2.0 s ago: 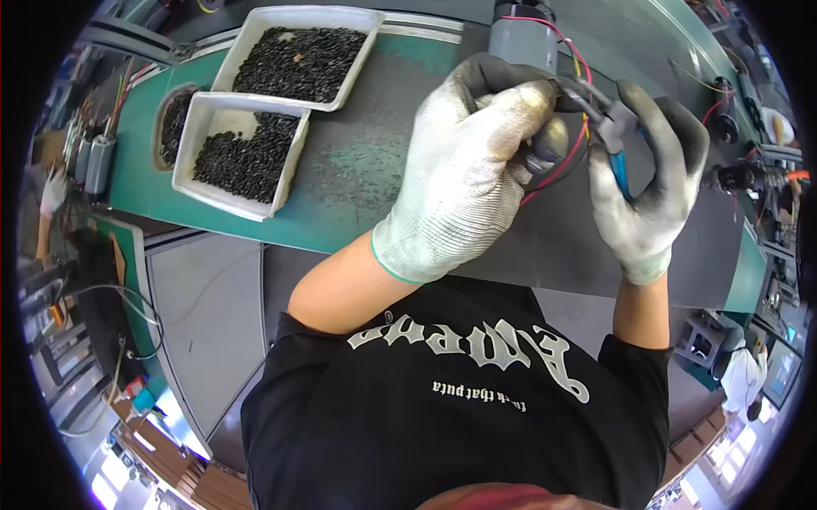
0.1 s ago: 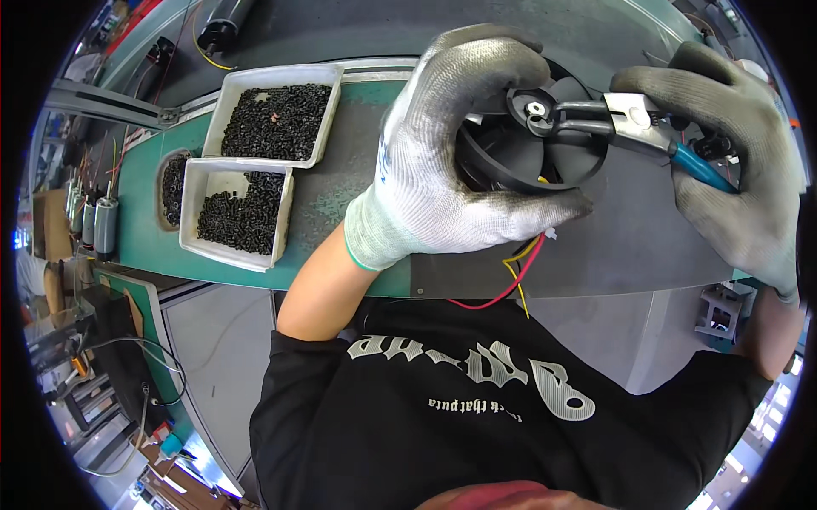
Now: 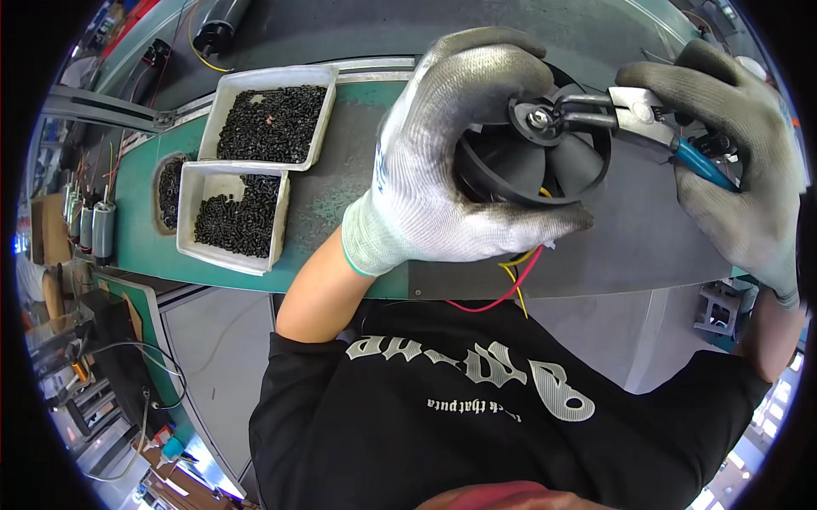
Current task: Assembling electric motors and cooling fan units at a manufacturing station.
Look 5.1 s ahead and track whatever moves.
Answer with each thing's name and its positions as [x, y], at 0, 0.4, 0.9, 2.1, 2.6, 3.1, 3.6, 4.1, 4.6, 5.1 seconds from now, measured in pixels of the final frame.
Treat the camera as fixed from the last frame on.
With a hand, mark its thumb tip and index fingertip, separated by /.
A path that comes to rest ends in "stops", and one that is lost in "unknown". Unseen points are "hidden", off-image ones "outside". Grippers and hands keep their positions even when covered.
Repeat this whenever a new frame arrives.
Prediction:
blue-handled circlip pliers: [654, 127] [651, 155] [606, 122] hidden [600, 125] stops
grey motor with black fan: [534, 133] [543, 150] [541, 217] [626, 49] stops
grey motor with black fan: [220, 25] [220, 25] [220, 25] [220, 25] [218, 4] [392, 59] [467, 97] stops
pneumatic screwdriver: [714, 141] [714, 141] [714, 141] [714, 141] [714, 141] [714, 141] [714, 141] [707, 124] [667, 173] [667, 175]
left hand: [563, 218]/[556, 89] [568, 253]/[561, 148] [524, 280]/[583, 164] [273, 328]/[283, 324] [350, 362]/[359, 361] [228, 253]/[227, 238] [260, 99]/[251, 85] [251, 97]/[243, 90] [320, 155]/[358, 126] [418, 172]/[468, 174]
right hand: [594, 128]/[532, 36] [606, 123]/[546, 26] [591, 164]/[604, 136] [298, 2]/outside [237, 22]/[255, 24] [446, 91]/[472, 109] [612, 180]/[602, 164] [687, 128]/[686, 106] [739, 195]/[723, 124] [705, 195]/[690, 116]

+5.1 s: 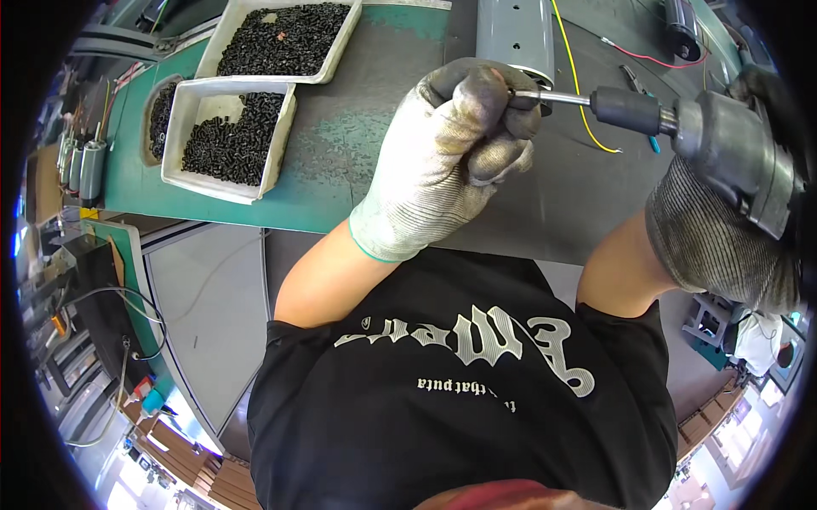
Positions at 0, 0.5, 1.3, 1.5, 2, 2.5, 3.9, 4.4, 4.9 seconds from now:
grey motor with black fan: [516, 34] [516, 34] [516, 34] [516, 34] [508, 73] [514, 75] [515, 37] stops
pneumatic screwdriver: [730, 150] [658, 170] [660, 171] [650, 166] [650, 123] [616, 101] [696, 171] [690, 177] [686, 176]
left hand: [476, 73]/[529, 94] [554, 168]/[544, 178] [545, 151]/[539, 181] [543, 157]/[535, 196] [497, 109]/[521, 132] [500, 112]/[528, 128] [225, 112]/[214, 112] [229, 101]/[226, 94] [511, 139]/[549, 139]
right hand: [778, 175]/[762, 98] [740, 217]/[738, 152] [735, 194]/[721, 143] [735, 183]/[717, 133] [730, 145]/[716, 108] [695, 108]/[674, 74] [719, 169]/[718, 148] [723, 165]/[719, 142] unknown

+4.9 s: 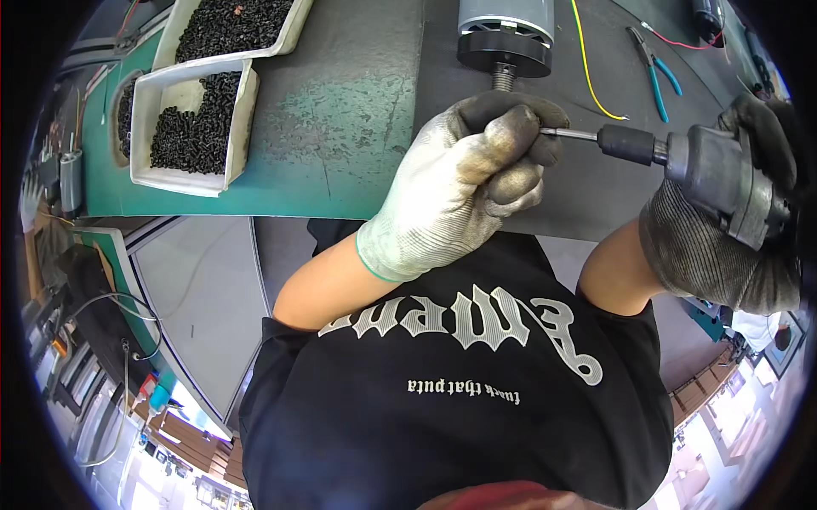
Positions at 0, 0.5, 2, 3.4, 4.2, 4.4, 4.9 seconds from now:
blue-handled circlip pliers: [654, 69] [654, 69] hidden [681, 79] [630, 88] [619, 93] [610, 89]
grey motor with black fan: [506, 29] [506, 29] [518, 26] outside stops
pneumatic screwdriver: [721, 178] [708, 170] [680, 66] hidden [765, 93] stops
left hand: [510, 111]/[555, 109] [537, 116]/[553, 124] [506, 77]/[530, 100] [131, 111]/[123, 105] [413, 46]/outside [496, 32]/outside [524, 30]/outside

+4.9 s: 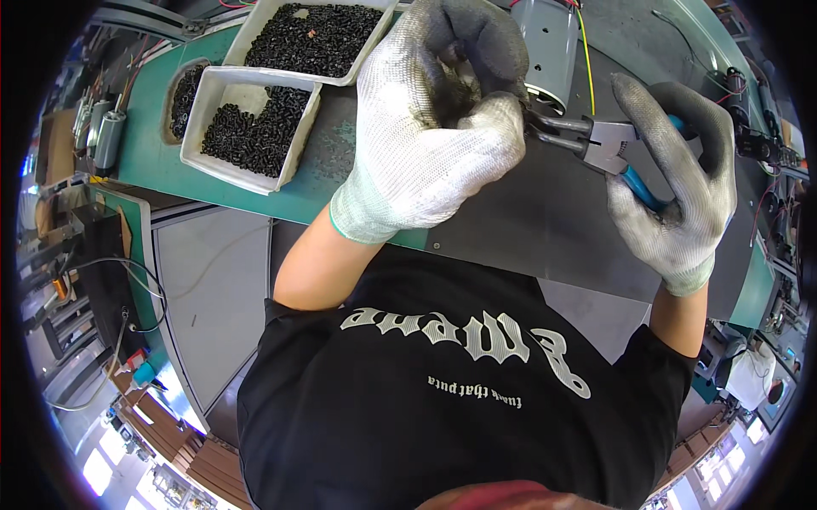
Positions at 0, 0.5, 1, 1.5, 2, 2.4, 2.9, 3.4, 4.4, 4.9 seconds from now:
blue-handled circlip pliers: [613, 150] [632, 93] [681, 86] [745, 181] [718, 141] [664, 150] hidden hidden [655, 147] [655, 147]
grey motor with black fan: [546, 54] [546, 54] [570, 87] [625, 123] [613, 139] [606, 170] [626, 34] [679, 35] stops
grey motor with fan and green wire: hidden hidden outside outside outside outside outside outside outside [549, 52]
left hand: [539, 104]/[542, 70] [543, 26]/[542, 17] [607, 25]/outside [613, 222]/[686, 66] [597, 236]/[632, 84] [602, 275]/[668, 154] [561, 248]/[586, 208] [401, 203]/[401, 190] [432, 191]/[423, 161] [305, 20]/[300, 17]
right hand: [617, 168]/[627, 87] [630, 92]/[636, 49] [663, 97]/[642, 59] [745, 220]/[737, 137] [698, 142]/[693, 84] [651, 163]/[674, 140] [618, 32]/[608, 30] outside [553, 29]/[559, 22] [526, 157]/[519, 143]

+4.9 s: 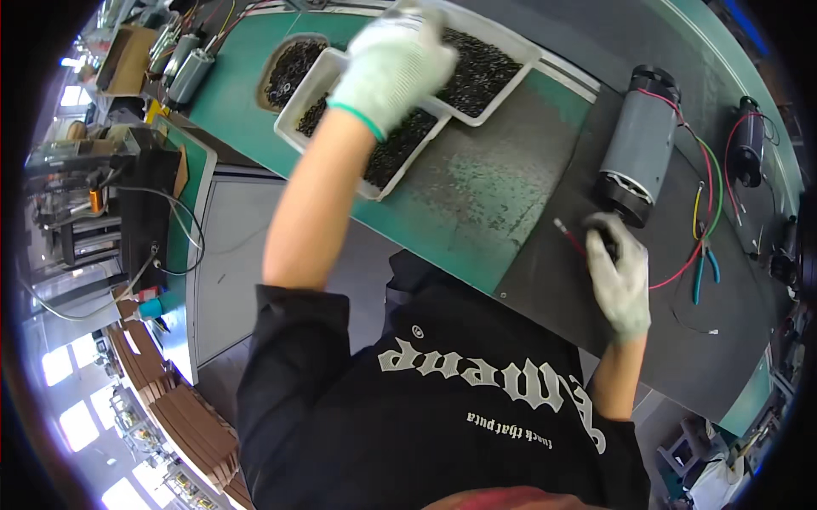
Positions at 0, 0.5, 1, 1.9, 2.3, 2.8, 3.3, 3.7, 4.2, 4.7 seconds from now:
grey motor with fan and green wire: [640, 144] [618, 137] [618, 137] [618, 137] [618, 137] [618, 137] [614, 177] [615, 177] [620, 179] [625, 179]
pneumatic screwdriver: [784, 265] [784, 265] [785, 252] [739, 330] [730, 335] [705, 300] [712, 268] [704, 257] [698, 251] [688, 244]
left hand: [441, 42]/[435, 36] [415, 30]/[417, 12] [420, 32]/[416, 16] [629, 234]/[652, 236] [638, 267]/[644, 271] [615, 256]/[595, 287] [594, 202]/[612, 222] [594, 207]/[612, 224] [604, 218]/[609, 214] [610, 224]/[606, 214]
right hand: [598, 238]/[595, 223] [778, 310]/[790, 324] [775, 243]/[781, 223] [756, 378]/[772, 342] [749, 373]/[763, 338] [755, 331]/[759, 301] [754, 305]/[757, 274] [748, 285]/[748, 252] [738, 254]/[731, 216] [721, 229]/[713, 198]

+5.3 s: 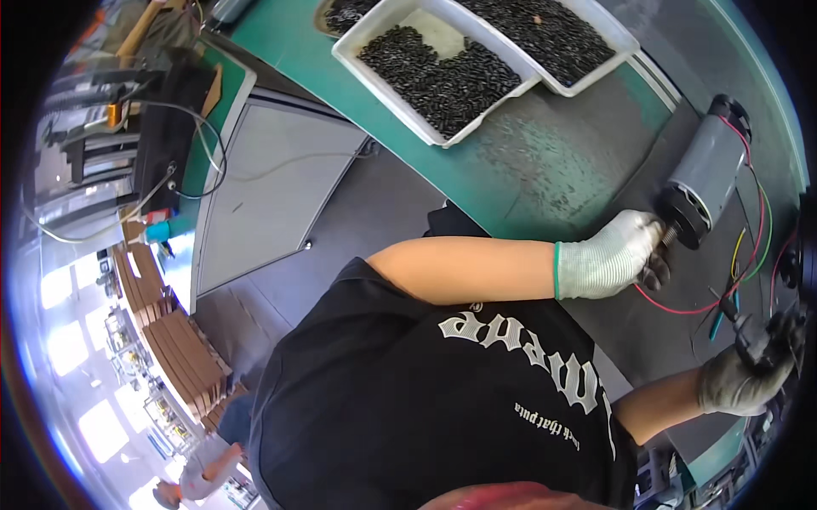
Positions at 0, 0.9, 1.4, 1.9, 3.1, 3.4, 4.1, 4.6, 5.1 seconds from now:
blue-handled circlip pliers: [725, 306] [725, 306] [725, 306] [725, 306] [725, 306] [725, 306] [741, 287] [738, 289] hidden
grey motor with fan and green wire: [706, 172] [717, 183] [717, 183] [696, 198] [695, 191] [705, 176] stops
pneumatic screwdriver: [761, 339] [729, 353] [736, 368] [751, 306] [757, 304] [778, 380] [783, 358] stops
left hand: [664, 231]/[672, 247] [622, 182]/[620, 179] [672, 265]/[672, 287] [664, 213]/[667, 237] [673, 233]/[673, 259] [670, 252]/[646, 252] [352, 4]/[342, 0] outside outside

